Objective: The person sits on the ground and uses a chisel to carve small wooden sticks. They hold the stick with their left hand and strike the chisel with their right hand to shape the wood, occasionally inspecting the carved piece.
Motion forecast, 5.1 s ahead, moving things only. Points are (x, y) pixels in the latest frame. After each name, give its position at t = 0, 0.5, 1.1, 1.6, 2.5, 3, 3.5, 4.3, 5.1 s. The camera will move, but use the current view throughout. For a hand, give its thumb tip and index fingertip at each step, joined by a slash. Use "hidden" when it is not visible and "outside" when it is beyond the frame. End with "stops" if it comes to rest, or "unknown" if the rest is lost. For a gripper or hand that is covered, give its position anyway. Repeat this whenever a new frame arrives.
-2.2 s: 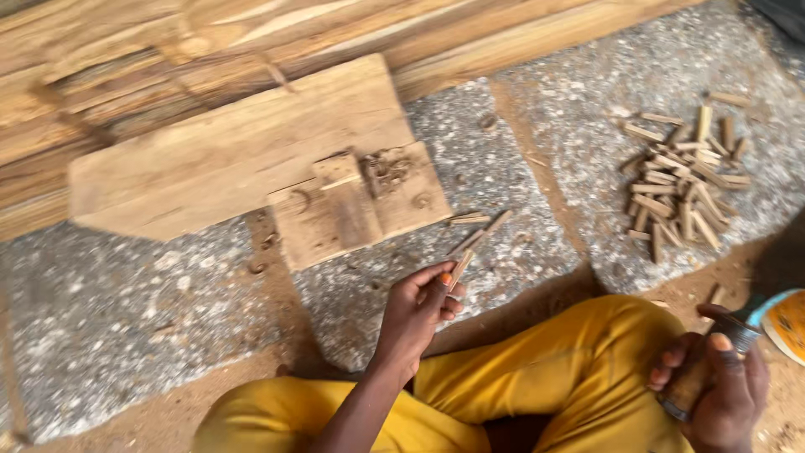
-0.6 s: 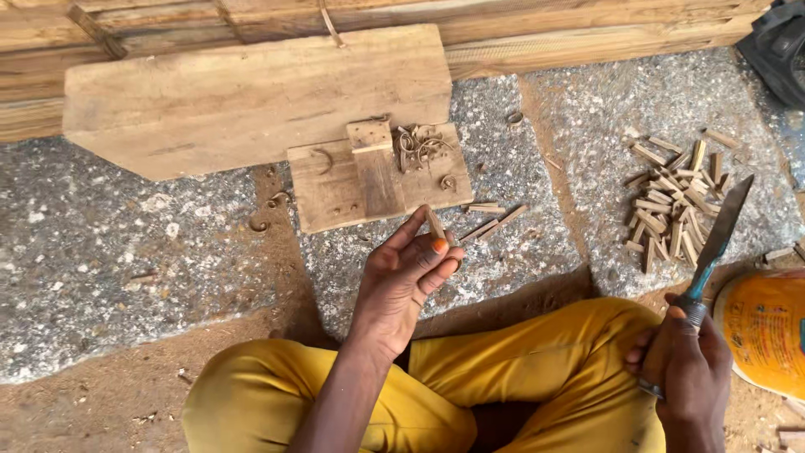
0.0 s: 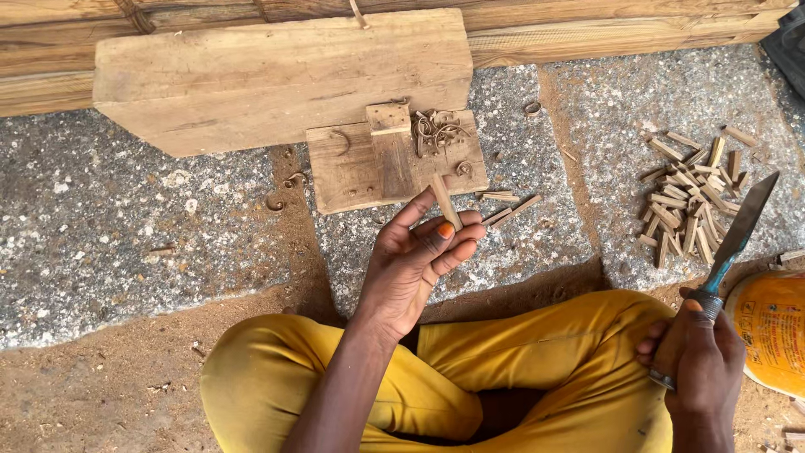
wide chisel with blue neck and wooden handle: (714, 278) (716, 277) (717, 278) (715, 277) (700, 273) (683, 268) (485, 287) (425, 267) (430, 268)
small wooden stick: (445, 204) (440, 201) (394, 160) stops
left hand: (450, 229)/(443, 184) (448, 219)/(449, 194) (399, 172)/(392, 157) (396, 173)/(394, 173) (399, 166)/(395, 154) (398, 164)/(391, 153) (378, 197)/(396, 161) (384, 200)/(393, 167) (385, 198)/(394, 167)
right hand: (698, 305)/(679, 296) (699, 304)/(685, 294) (701, 305)/(685, 296) (700, 304)/(684, 300) (680, 302)/(669, 307) (657, 305)/(658, 305) (486, 356)/(503, 304) (430, 329)/(440, 278) (430, 328)/(439, 282)

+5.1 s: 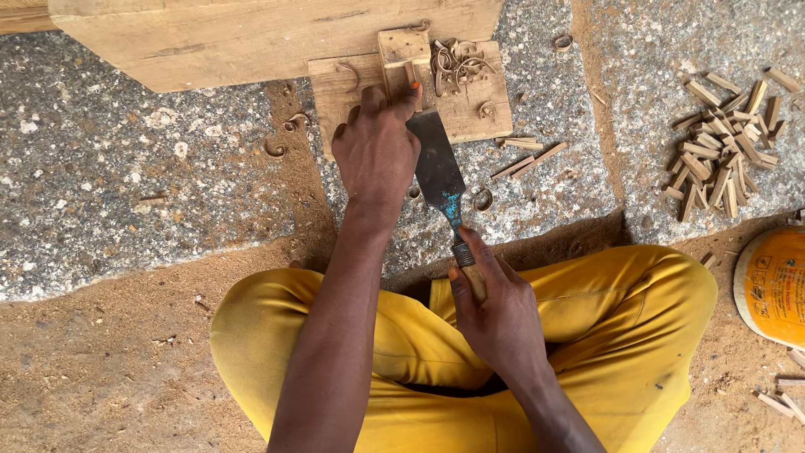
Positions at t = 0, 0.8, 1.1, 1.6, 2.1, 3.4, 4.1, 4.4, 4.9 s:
wide chisel with blue neck and wooden handle: (453, 211) (453, 211) (453, 211) (454, 210) (454, 210) (446, 211) (433, 171) (428, 165) (494, 184)
left hand: (399, 133)/(411, 95) (399, 130)/(411, 92) (398, 130)/(410, 92) (398, 131)/(412, 93) (399, 130)/(411, 93) (505, 195)/(531, 184) (486, 119)/(518, 117) (487, 124)/(513, 125) (367, 98)/(391, 65)
right hand: (452, 274)/(462, 227) (452, 275)/(462, 227) (452, 275)/(462, 227) (452, 274)/(463, 225) (453, 273)/(465, 226) (448, 267)/(459, 227) (428, 220)/(433, 177) (426, 212)/(430, 175) (473, 260)/(488, 197)

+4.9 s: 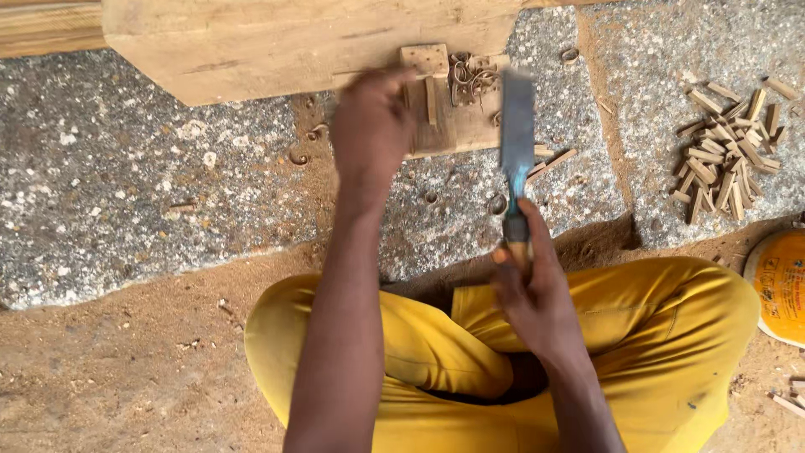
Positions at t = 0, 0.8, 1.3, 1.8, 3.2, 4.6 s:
wide chisel with blue neck and wooden handle: (516, 184) (471, 207) (461, 206) (445, 175) (458, 186) (473, 199)
left hand: (389, 108)/(411, 77) (416, 126)/(428, 104) (463, 174)/(453, 143) (448, 142)/(446, 139) (452, 161)/(451, 129) (461, 169)/(461, 154)
right hand: (497, 257)/(509, 197) (468, 271)/(483, 221) (470, 259)/(476, 216) (437, 228)/(453, 196) (463, 235)/(471, 188) (475, 245)/(486, 199)

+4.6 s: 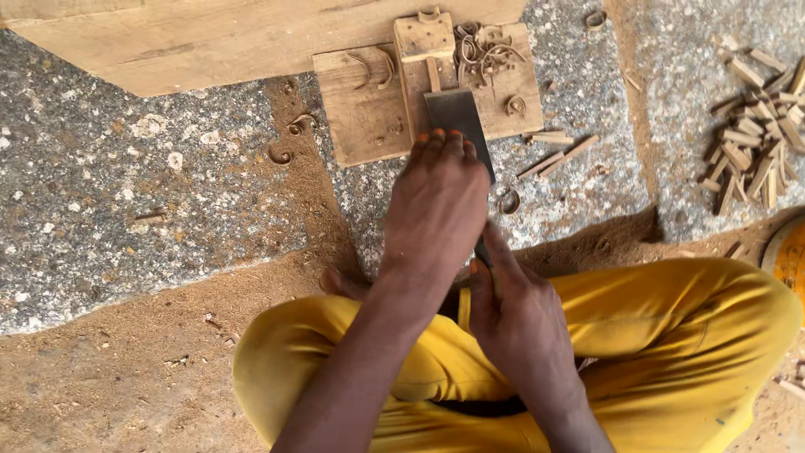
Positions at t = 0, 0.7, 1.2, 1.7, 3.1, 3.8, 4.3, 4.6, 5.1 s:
wide chisel with blue neck and wooden handle: (473, 211) (486, 178) (549, 241) (530, 235) (479, 235) (491, 237) stops
small wooden stick: (434, 79) (434, 79) (426, 90) stops
left hand: (458, 174)/(458, 154) (403, 160)/(421, 113) (412, 128)/(434, 102) (418, 129)/(437, 105) (405, 146)/(431, 87) (416, 132)/(426, 102) (406, 133)/(430, 98) (413, 120)/(431, 108) (413, 130)/(428, 118)
right hand: (477, 270)/(489, 214) (490, 250)/(488, 193) (543, 302)/(549, 256) (524, 296)/(534, 255) (482, 303)/(492, 254) (493, 301)/(504, 253) (501, 305)/(509, 258) stops

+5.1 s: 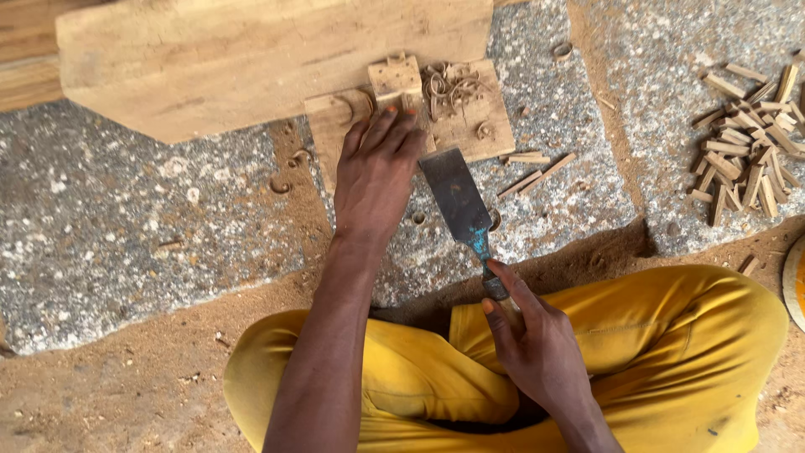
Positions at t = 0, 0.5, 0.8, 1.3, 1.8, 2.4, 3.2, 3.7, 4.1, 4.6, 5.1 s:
wide chisel with blue neck and wooden handle: (481, 245) (482, 244) (480, 245) (467, 240) (453, 239) (453, 237) (420, 199) (483, 221) (466, 239) (467, 238) (454, 232)
small wooden stick: (410, 111) (409, 110) (404, 111) (412, 118) (413, 118) hidden hidden (403, 127) (408, 116) stops
left hand: (403, 150)/(416, 138) (404, 147)/(419, 128) (399, 143)/(416, 126) (396, 167)/(405, 102) (395, 164)/(406, 106) (393, 158)/(404, 106) (412, 167)/(425, 124) (389, 147)/(393, 102) (406, 149)/(405, 115) (398, 149)/(405, 120) (401, 169)/(406, 119)
right hand: (488, 308)/(495, 259) (488, 307)/(496, 262) (486, 307)/(493, 262) (472, 307)/(483, 256) (456, 309)/(467, 256) (455, 306)/(468, 249) (426, 264)/(434, 209) (475, 283)/(493, 239) (464, 305)/(476, 259) (465, 303)/(477, 253) (455, 299)/(465, 245)

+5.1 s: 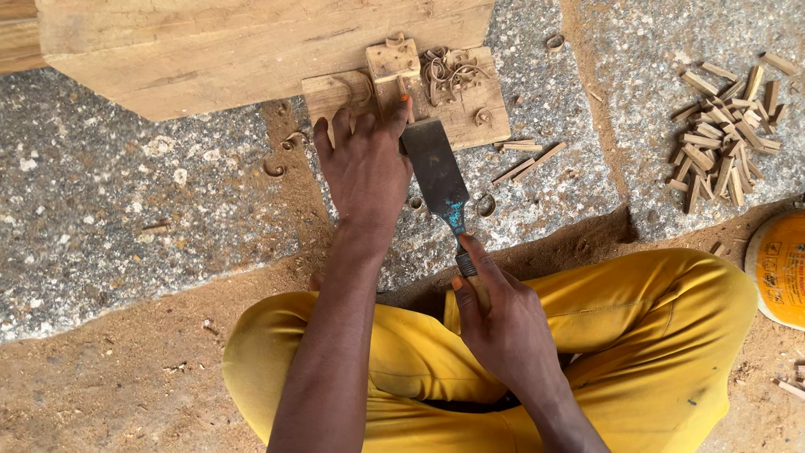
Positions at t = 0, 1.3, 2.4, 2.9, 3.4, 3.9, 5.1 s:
wide chisel with blue neck and wooden handle: (454, 218) (497, 218) (482, 221) (483, 220) (464, 222) (448, 217) (418, 175)
left hand: (397, 156)/(402, 106) (387, 138)/(405, 109) (402, 138)/(426, 109) (389, 129)/(420, 106) (384, 135)/(409, 82) (392, 147)/(405, 84) (416, 156)/(423, 113)
right hand: (456, 284)/(466, 230) (488, 274)/(506, 236) (479, 278)/(489, 242) (482, 278)/(490, 242) (466, 284)/(474, 241) (452, 279)/(459, 232) (424, 234)/(427, 185)

